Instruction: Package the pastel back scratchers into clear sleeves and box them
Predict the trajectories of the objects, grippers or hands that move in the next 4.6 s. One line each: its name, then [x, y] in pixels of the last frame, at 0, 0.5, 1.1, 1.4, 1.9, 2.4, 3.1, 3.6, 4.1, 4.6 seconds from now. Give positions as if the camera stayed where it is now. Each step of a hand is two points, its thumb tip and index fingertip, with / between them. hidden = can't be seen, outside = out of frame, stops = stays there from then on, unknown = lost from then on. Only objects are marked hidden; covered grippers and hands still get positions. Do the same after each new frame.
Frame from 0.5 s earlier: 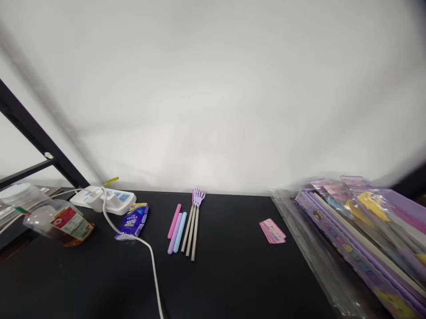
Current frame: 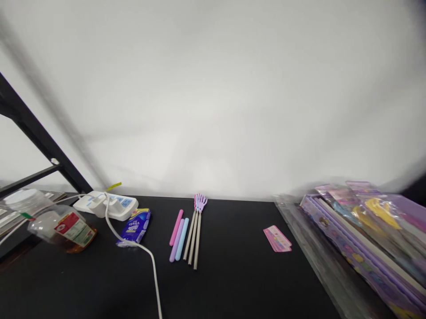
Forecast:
metal scratcher rod with purple claw: [198, 232] [198, 232] [198, 232] [199, 233] [199, 233] [204, 228] [219, 209] [227, 193] [236, 191] [249, 194]
purple handle grip: [177, 240] [177, 240] [177, 240] [177, 240] [177, 240] [177, 240] [177, 237] [184, 235] [187, 215] [202, 204]

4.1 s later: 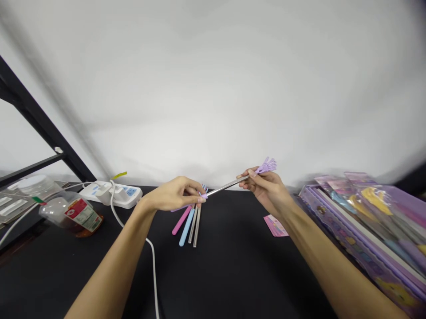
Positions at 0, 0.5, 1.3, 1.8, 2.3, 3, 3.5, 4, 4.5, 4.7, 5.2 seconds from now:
metal scratcher rod with purple claw: [241, 179] [254, 182] [266, 194] [254, 194] [258, 197] [247, 192] [232, 188] [228, 181] [223, 183] [223, 186] [235, 190]
purple handle grip: [192, 202] [207, 192] [214, 194] [222, 195] [223, 194] [189, 185] [158, 177] [127, 163] [121, 164] [124, 170] [126, 166]
left hand: [207, 201]/[206, 203] [219, 193]/[220, 191] [227, 198]/[227, 192] [242, 199]/[238, 202] [234, 199]/[233, 197] [200, 189]/[197, 189] [200, 185]/[199, 185] [192, 168]/[187, 169] [200, 176]/[201, 179] [187, 175]/[187, 178] [227, 189]/[222, 193]
right hand: [248, 172]/[245, 176] [273, 173]/[256, 170] [271, 175]/[268, 198] [254, 191]/[255, 203] [265, 187]/[259, 202] [258, 197]/[276, 210] [260, 193]/[273, 206] [278, 187]/[293, 201] [281, 189]/[296, 205] [288, 190]/[304, 206] [262, 197]/[266, 204]

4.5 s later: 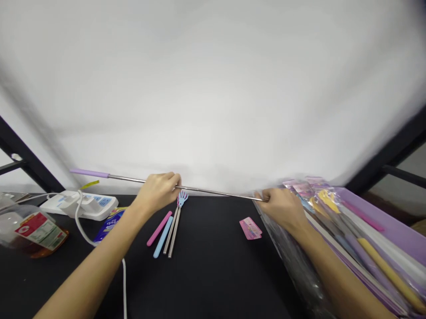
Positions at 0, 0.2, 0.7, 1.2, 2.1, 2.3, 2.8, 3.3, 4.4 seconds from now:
metal scratcher rod with purple claw: [198, 190] [198, 193] [210, 197] [212, 192] [234, 196] [229, 202] [228, 208] [202, 184] [195, 188]
purple handle grip: [90, 173] [94, 179] [95, 175] [126, 179] [190, 195] [200, 204] [206, 209] [109, 166] [78, 163]
left hand: [178, 184]/[179, 186] [165, 182]/[165, 186] [203, 196]/[199, 199] [180, 187]/[174, 190] [184, 196]/[182, 199] [196, 204]/[193, 205] [200, 212]/[199, 207] [166, 180]/[163, 180] [184, 188]/[185, 189]
right hand: [254, 194]/[266, 209] [260, 194]/[273, 209] [237, 202]/[241, 209] [255, 194]/[258, 204] [252, 194]/[258, 205] [247, 197]/[243, 204] [235, 197]/[244, 209] [246, 188]/[257, 205] [252, 194]/[257, 207]

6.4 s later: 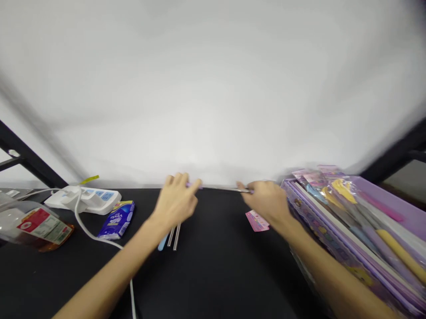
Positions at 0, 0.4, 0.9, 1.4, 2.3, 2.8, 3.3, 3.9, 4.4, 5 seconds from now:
metal scratcher rod with purple claw: [228, 189] [213, 179] [199, 174] [215, 187] [230, 192] [234, 194] [239, 202] [241, 200] [245, 195] [227, 178]
purple handle grip: [190, 185] [129, 166] [94, 155] [109, 175] [212, 191] [214, 196] [218, 204] [218, 206] [214, 211] [208, 218]
clear plastic sleeve: hidden hidden hidden hidden hidden hidden [302, 247] [303, 245] [303, 247] [280, 239]
left hand: [190, 191]/[196, 183] [179, 179]/[178, 162] [184, 180]/[185, 163] [206, 198]/[215, 178] [199, 199]/[203, 192] [215, 196]/[212, 196] [222, 206]/[221, 207] [223, 208]/[222, 208] [229, 203]/[232, 197] [237, 190]/[235, 195]
right hand: [242, 184]/[250, 196] [245, 180]/[261, 200] [249, 178]/[263, 197] [245, 184]/[252, 196] [238, 189]/[238, 193] [231, 195]/[239, 201] [276, 207]/[278, 206] [275, 201]/[276, 203] [290, 215]/[282, 211] [251, 202]/[242, 197]

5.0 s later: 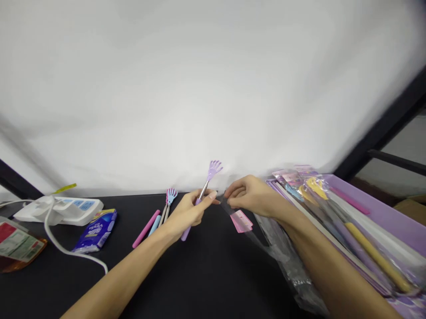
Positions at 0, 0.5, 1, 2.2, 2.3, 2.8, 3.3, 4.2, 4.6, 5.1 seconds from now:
metal scratcher rod with purple claw: [208, 181] [189, 172] [206, 210] [212, 189] [212, 187] [219, 183] [233, 170] [228, 168] [216, 168] [199, 212]
purple handle grip: [190, 222] [185, 213] hidden hidden hidden [199, 200] [208, 195] [213, 196] [210, 210] [210, 261]
clear plastic sleeve: [256, 238] [209, 211] [236, 162] [235, 169] [234, 169] [242, 164] [233, 172] [223, 177] [213, 187] [206, 243]
left hand: [217, 193]/[217, 198] [208, 191]/[205, 187] [193, 213]/[199, 217] [200, 196]/[199, 186] [201, 195]/[201, 185] [205, 203]/[207, 203] [206, 201]/[200, 208] [208, 213]/[204, 212] [208, 210]/[201, 202] [197, 186]/[195, 178]
right hand: [231, 204]/[224, 200] [214, 206]/[216, 204] [229, 173]/[231, 180] [224, 177]/[223, 181] [224, 178]/[221, 181] [222, 178]/[222, 182] [217, 182]/[216, 183] [217, 189]/[213, 183] [210, 206]/[201, 198] [209, 255]/[208, 252]

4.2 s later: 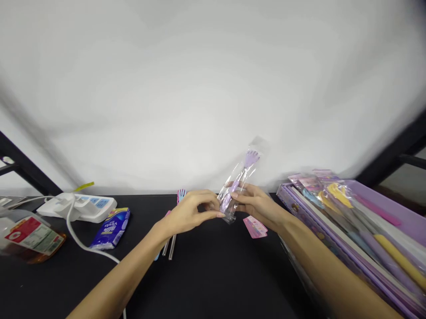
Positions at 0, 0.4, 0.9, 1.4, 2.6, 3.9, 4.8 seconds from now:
metal scratcher rod with purple claw: [244, 171] [230, 170] [214, 215] [218, 236] [214, 249] [210, 245] [215, 247]
purple handle grip: [228, 199] [224, 213] [227, 267] [228, 296] [199, 305] [193, 301] [203, 303]
clear plastic sleeve: [240, 180] [228, 190] [222, 247] [224, 268] [208, 270] [202, 268] [210, 268]
pink label card: [256, 226] [256, 226] [256, 226] [255, 225] [231, 199] [232, 200] [227, 206]
left hand: [224, 217]/[218, 215] [223, 214]/[214, 204] [211, 188]/[209, 180] [220, 215]/[216, 188] [225, 228]/[222, 182] [222, 224]/[222, 182] [226, 224]/[223, 182]
right hand: [232, 192]/[226, 186] [225, 209]/[215, 200] [226, 260]/[223, 257] [261, 232]/[253, 217] [235, 194]/[223, 193] [233, 196]/[229, 188] [229, 201]/[231, 199]

